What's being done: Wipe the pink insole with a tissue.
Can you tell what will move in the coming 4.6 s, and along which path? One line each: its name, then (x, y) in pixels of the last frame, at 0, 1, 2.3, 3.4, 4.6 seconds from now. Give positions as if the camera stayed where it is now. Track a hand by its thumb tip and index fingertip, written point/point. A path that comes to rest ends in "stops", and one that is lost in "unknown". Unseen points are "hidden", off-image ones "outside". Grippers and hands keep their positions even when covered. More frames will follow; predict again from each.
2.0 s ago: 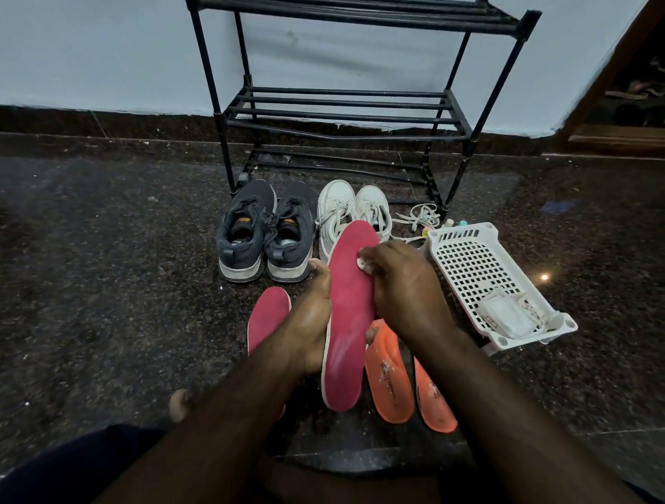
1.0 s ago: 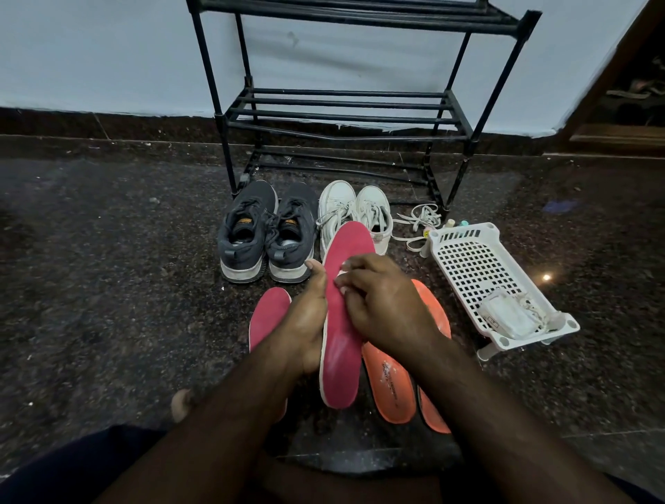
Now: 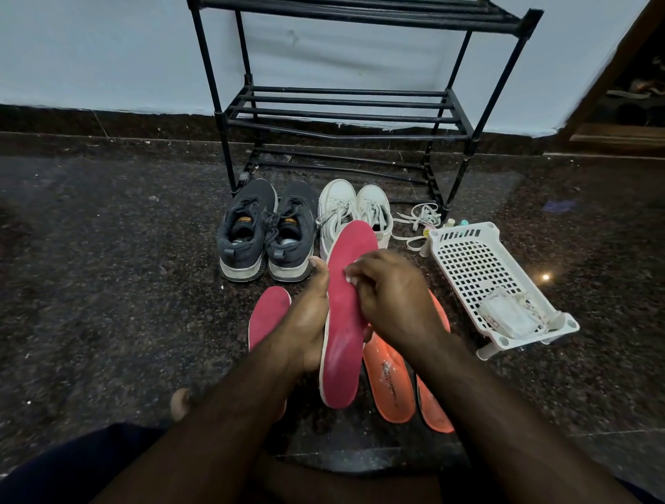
pink insole: (345, 314) (346, 313) (352, 320) (349, 314) (355, 323)
crumpled white tissue: (349, 276) (337, 286) (367, 261) (396, 238) (364, 267)
left hand: (315, 255)/(377, 273) (317, 260)/(375, 283) (328, 262)/(383, 282) (324, 259)/(379, 284) (346, 270)/(387, 284)
right hand: (359, 279)/(346, 275) (349, 289)/(338, 286) (378, 267)/(370, 263) (396, 241)/(394, 221) (367, 266)/(359, 257)

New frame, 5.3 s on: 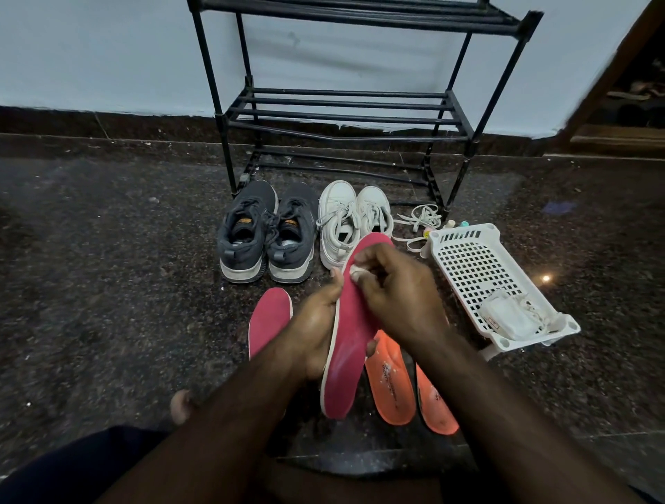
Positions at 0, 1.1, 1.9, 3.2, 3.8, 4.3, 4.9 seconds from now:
pink insole: (352, 325) (356, 347) (352, 344) (347, 325) (349, 301) stops
crumpled white tissue: (355, 272) (370, 262) (407, 227) (367, 259) (363, 271) (370, 270) (360, 268)
left hand: (343, 267)/(388, 288) (346, 269)/(391, 295) (332, 265)/(383, 291) (326, 252)/(374, 269) (346, 262)/(371, 274) (345, 264)/(370, 277) (320, 258)/(378, 276)
right hand: (359, 273)/(356, 261) (374, 263)/(371, 253) (407, 229)/(423, 208) (379, 259)/(365, 253) (373, 269)/(360, 264) (377, 267)/(365, 263) (370, 269)/(362, 267)

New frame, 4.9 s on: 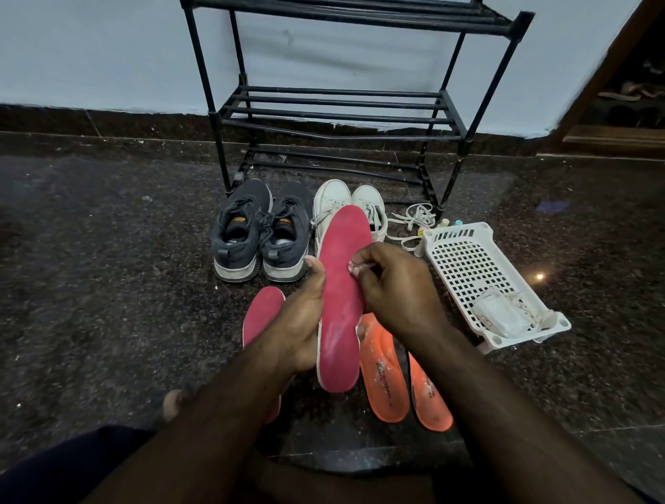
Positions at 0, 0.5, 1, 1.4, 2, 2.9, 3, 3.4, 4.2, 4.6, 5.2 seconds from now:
pink insole: (341, 298) (338, 300) (343, 307) (338, 303) (337, 294) (322, 280) (322, 280) (322, 279) (321, 278) (327, 275) (329, 267)
crumpled white tissue: (353, 267) (328, 288) (325, 289) (338, 279) (341, 285) (321, 309) (327, 302) (326, 308) (337, 280) (328, 290) (325, 298)
left hand: (313, 257)/(371, 275) (313, 259)/(371, 282) (305, 258)/(370, 278) (299, 250)/(370, 265) (321, 258)/(345, 268) (302, 257)/(321, 253) (303, 256)/(322, 253) (299, 257)/(320, 253) (300, 251)/(340, 258) (318, 259)/(353, 266) (308, 261)/(352, 272)
right hand: (363, 268)/(355, 266) (331, 287)/(324, 282) (328, 289)/(322, 281) (337, 279)/(339, 265) (345, 287)/(339, 285) (329, 307)/(316, 308) (333, 297)/(322, 293) (328, 307)/(316, 303) (335, 289)/(330, 269) (336, 287)/(327, 279) (334, 297)/(320, 297)

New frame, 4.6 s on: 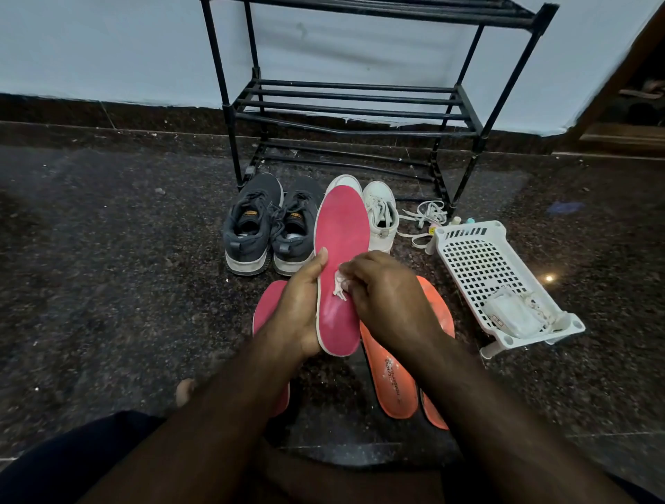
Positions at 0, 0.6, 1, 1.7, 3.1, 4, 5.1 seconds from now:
crumpled white tissue: (341, 285) (338, 292) (338, 291) (344, 299) (354, 285) (338, 294) (324, 318)
left hand: (330, 254)/(366, 261) (320, 255)/(365, 267) (316, 253)/(360, 264) (318, 254)/(362, 264) (309, 249)/(352, 259) (308, 254)/(346, 263) (311, 248)/(350, 266)
right hand: (349, 282)/(339, 274) (347, 292)/(332, 291) (347, 291)/(331, 290) (352, 292)/(331, 287) (355, 286)/(346, 276) (352, 292)/(338, 283) (333, 317)/(318, 314)

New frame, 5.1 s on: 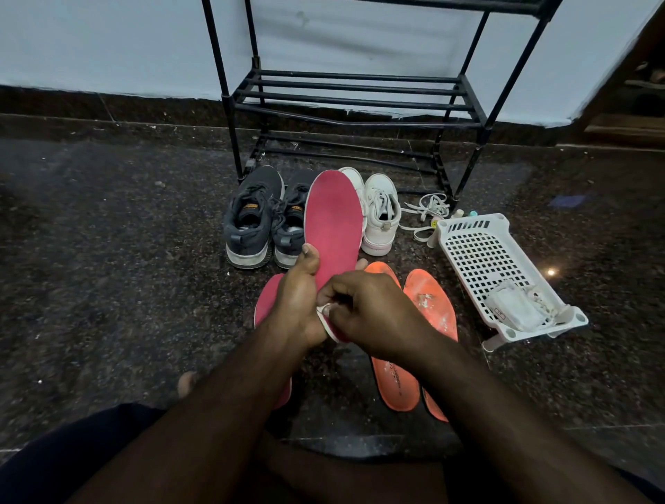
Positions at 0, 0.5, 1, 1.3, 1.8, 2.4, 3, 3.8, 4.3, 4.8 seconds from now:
pink insole: (335, 255) (329, 255) (328, 252) (331, 254) (332, 255) (334, 259) (324, 254) (321, 249) (331, 252) (327, 252)
crumpled white tissue: (325, 311) (330, 317) (347, 282) (356, 272) (332, 297) (340, 281) (330, 303) (363, 261) (338, 295) (330, 317)
left hand: (312, 240)/(351, 259) (311, 241)/(364, 268) (308, 240)/(373, 255) (308, 240)/(357, 253) (307, 250)/(355, 268) (317, 249)/(343, 259) (309, 244)/(326, 239) (305, 235)/(334, 238) (303, 237)/(356, 255) (301, 235)/(344, 252)
right hand: (334, 310)/(320, 307) (337, 312)/(322, 297) (354, 282)/(353, 258) (350, 274)/(350, 258) (343, 298)/(328, 295) (348, 288)/(335, 284) (333, 308)/(321, 305) (361, 265)/(363, 250) (338, 295)/(330, 287) (330, 317)/(319, 311)

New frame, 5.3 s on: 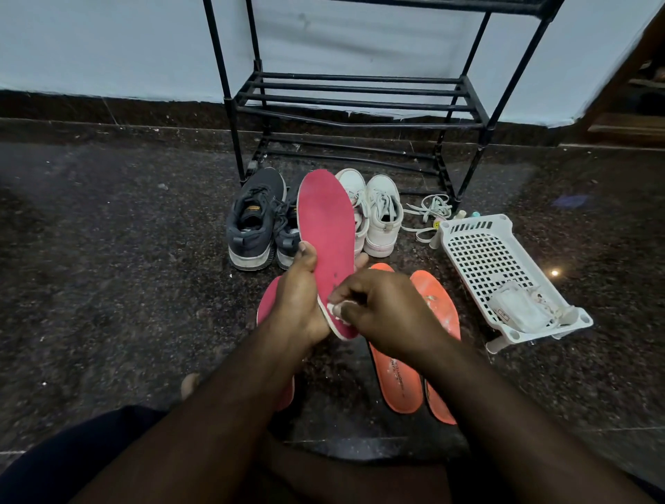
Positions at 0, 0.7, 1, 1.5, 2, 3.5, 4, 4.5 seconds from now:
pink insole: (329, 254) (315, 247) (318, 249) (329, 256) (353, 271) (368, 314) (366, 320) (354, 312)
crumpled white tissue: (336, 310) (335, 309) (342, 291) (330, 304) (351, 269) (367, 273) (381, 261) (412, 248)
left hand: (306, 237)/(345, 251) (289, 238)/(339, 246) (288, 239)/(333, 246) (311, 245)/(352, 262) (332, 259)/(364, 266) (358, 265)/(390, 286) (366, 269)/(389, 292) (336, 263)/(379, 281)
right hand: (342, 308)/(332, 305) (337, 304)/(330, 296) (345, 288)/(338, 282) (342, 304)/(330, 297) (360, 271)/(356, 272) (376, 274)/(367, 266) (389, 261)/(378, 253) (414, 252)/(416, 233)

